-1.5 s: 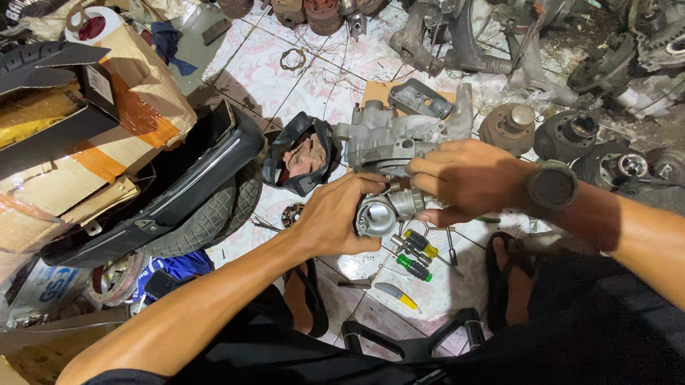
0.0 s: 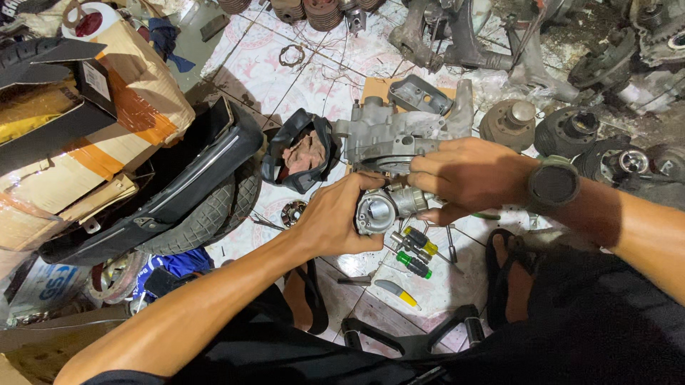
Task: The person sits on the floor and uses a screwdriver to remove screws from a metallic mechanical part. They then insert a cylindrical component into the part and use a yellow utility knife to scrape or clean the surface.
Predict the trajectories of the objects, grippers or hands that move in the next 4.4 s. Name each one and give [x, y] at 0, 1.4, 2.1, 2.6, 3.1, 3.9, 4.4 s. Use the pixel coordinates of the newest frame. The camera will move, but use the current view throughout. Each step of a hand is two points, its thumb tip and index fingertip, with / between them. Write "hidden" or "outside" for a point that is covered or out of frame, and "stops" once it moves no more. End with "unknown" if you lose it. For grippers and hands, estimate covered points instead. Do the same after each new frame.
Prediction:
silver metal carburetor: [386, 209] [373, 233] [366, 253] [365, 263] [344, 256] [352, 257] [322, 224]
yellow and grey utility knife: [397, 292] [397, 292] [388, 293] [405, 189] [543, 223] [503, 267] [522, 173]
left hand: [380, 234]/[380, 187] [390, 263]/[368, 220] [345, 239]/[352, 226] [335, 238]/[354, 235] [305, 235]/[332, 226] [319, 231]/[340, 233] [287, 195]/[316, 178]
right hand: [422, 224]/[432, 193] [426, 260]/[416, 248] [395, 304]/[394, 287] [388, 213]/[399, 211] [503, 189]/[512, 162] [421, 262]/[418, 244] [478, 182]/[469, 164]

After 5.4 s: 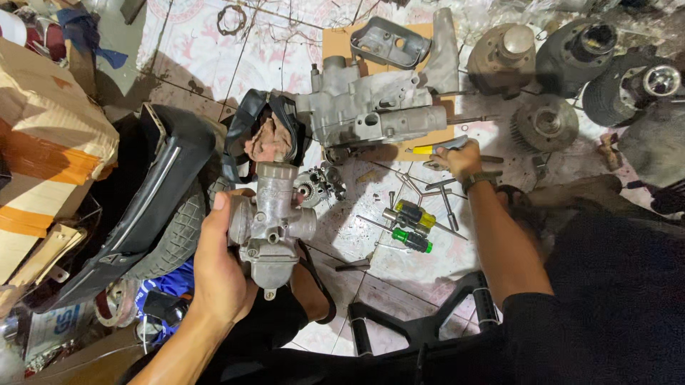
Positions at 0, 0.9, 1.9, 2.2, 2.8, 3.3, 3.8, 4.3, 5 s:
silver metal carburetor: [272, 228] [277, 233] [287, 232] stops
left hand: [223, 200]/[270, 198] [229, 207]/[274, 205] [239, 206]/[281, 204] [242, 205]/[290, 204] [245, 204]/[283, 202] [242, 203]/[280, 200] [241, 201]/[279, 198] [244, 205]/[283, 204] [243, 211]/[291, 201]
right hand: [438, 151]/[445, 149] [445, 139]/[451, 138] [445, 140]/[442, 155] [443, 151]/[440, 158] [440, 173]/[443, 167] [436, 165]/[445, 160] [435, 151]/[437, 150] [438, 149]/[448, 144] [448, 164]/[442, 147]

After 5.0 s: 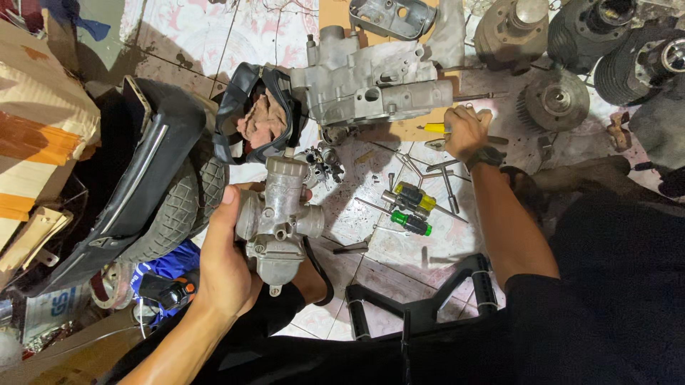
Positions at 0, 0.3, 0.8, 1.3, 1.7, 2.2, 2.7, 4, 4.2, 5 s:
silver metal carburetor: [279, 222] [281, 222] [270, 244] [238, 293] [225, 352] outside [227, 340] [238, 377] [242, 373] [242, 372]
yellow and grey utility knife: [438, 128] [438, 130] [437, 138] [396, 167] [416, 240] [465, 301] outside outside outside outside
left hand: [232, 194]/[285, 184] [235, 194]/[288, 184] [224, 210]/[271, 209] [175, 285]/[232, 241] [154, 359]/[203, 329] outside/[187, 347] [137, 342]/[200, 315] [155, 331]/[230, 358] [161, 331]/[236, 349] [165, 327]/[226, 353]
right hand: [450, 145]/[445, 127] [432, 150]/[440, 130] [451, 140]/[446, 136] [415, 169]/[402, 163] [443, 246]/[443, 207] [478, 317]/[409, 216] outside/[383, 345] outside outside outside

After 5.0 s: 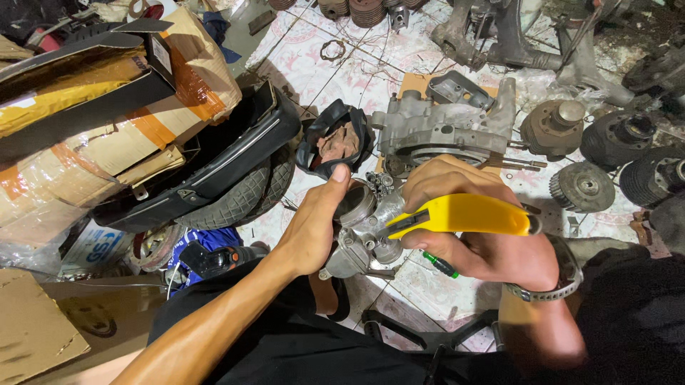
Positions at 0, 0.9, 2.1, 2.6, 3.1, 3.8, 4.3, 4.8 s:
yellow and grey utility knife: [460, 216] [445, 234] [427, 253] [427, 247] stops
left hand: [341, 172]/[352, 218] [336, 185]/[343, 225] [337, 190]/[349, 221] [334, 190]/[334, 226] [334, 186]/[334, 227] [336, 186]/[343, 229] [336, 188]/[337, 227] [338, 186]/[343, 228]
right hand: [408, 248]/[410, 213] [396, 263]/[396, 229] [380, 282]/[382, 238] [379, 272]/[383, 231] [381, 271]/[382, 230] [383, 267]/[385, 231] [382, 264]/[383, 231] [379, 263]/[385, 229]

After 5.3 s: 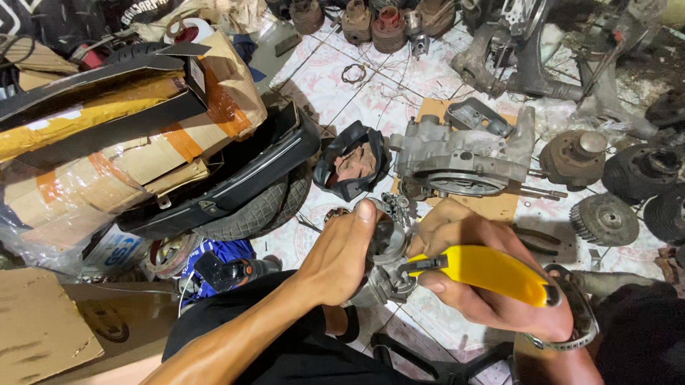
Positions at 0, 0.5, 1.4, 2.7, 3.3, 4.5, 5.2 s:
silver metal carburetor: [386, 257] [380, 257] [382, 253] [380, 254] [374, 252] [365, 215] [372, 205]
yellow and grey utility knife: [482, 269] [455, 265] [456, 257] [456, 256] [478, 242] [509, 203] [488, 211]
left hand: [363, 213]/[364, 251] [361, 212]/[360, 253] [372, 215]/[369, 250] [372, 214]/[367, 251] [354, 208]/[351, 247] [335, 165]/[363, 167] [346, 162]/[368, 185]
right hand: [430, 284]/[430, 265] [409, 289]/[410, 261] [416, 282]/[411, 258] [419, 285]/[407, 261] [444, 276]/[428, 245] [501, 207]/[504, 219] [482, 215]/[492, 213]

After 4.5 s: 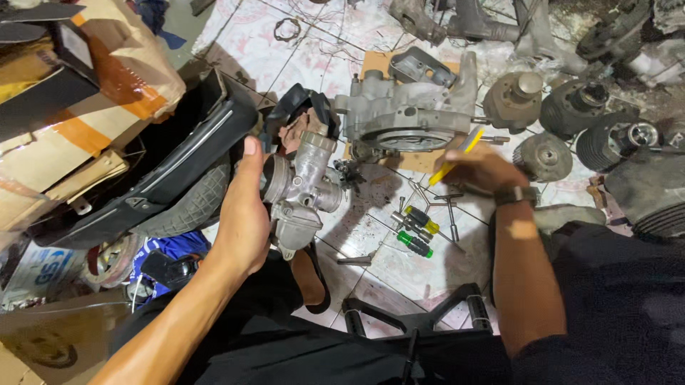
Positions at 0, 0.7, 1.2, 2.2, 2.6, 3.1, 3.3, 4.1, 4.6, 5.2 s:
silver metal carburetor: [302, 195] [314, 180] [310, 184] [303, 183] [302, 185] [303, 182] [300, 183] [328, 201] [343, 219] [336, 213]
yellow and grey utility knife: [457, 155] [440, 164] [444, 165] [445, 161] [434, 162] [426, 161] [426, 161] [423, 179] [488, 125] [486, 175]
left hand: [252, 142]/[293, 139] [276, 135]/[306, 158] [270, 137]/[302, 162] [264, 140]/[298, 165] [263, 141]/[298, 166] [267, 140]/[303, 166] [263, 140]/[299, 167] [303, 154]/[325, 161] [296, 175]/[337, 182] [287, 169]/[336, 148]
right hand: [450, 161]/[453, 172] [435, 169]/[444, 166] [438, 168]/[452, 164] [443, 160]/[459, 168] [428, 166]/[434, 165] [421, 166]/[436, 160] [425, 162]/[440, 159] [427, 178]/[420, 174] [489, 148]/[491, 108] [433, 205]/[430, 179]

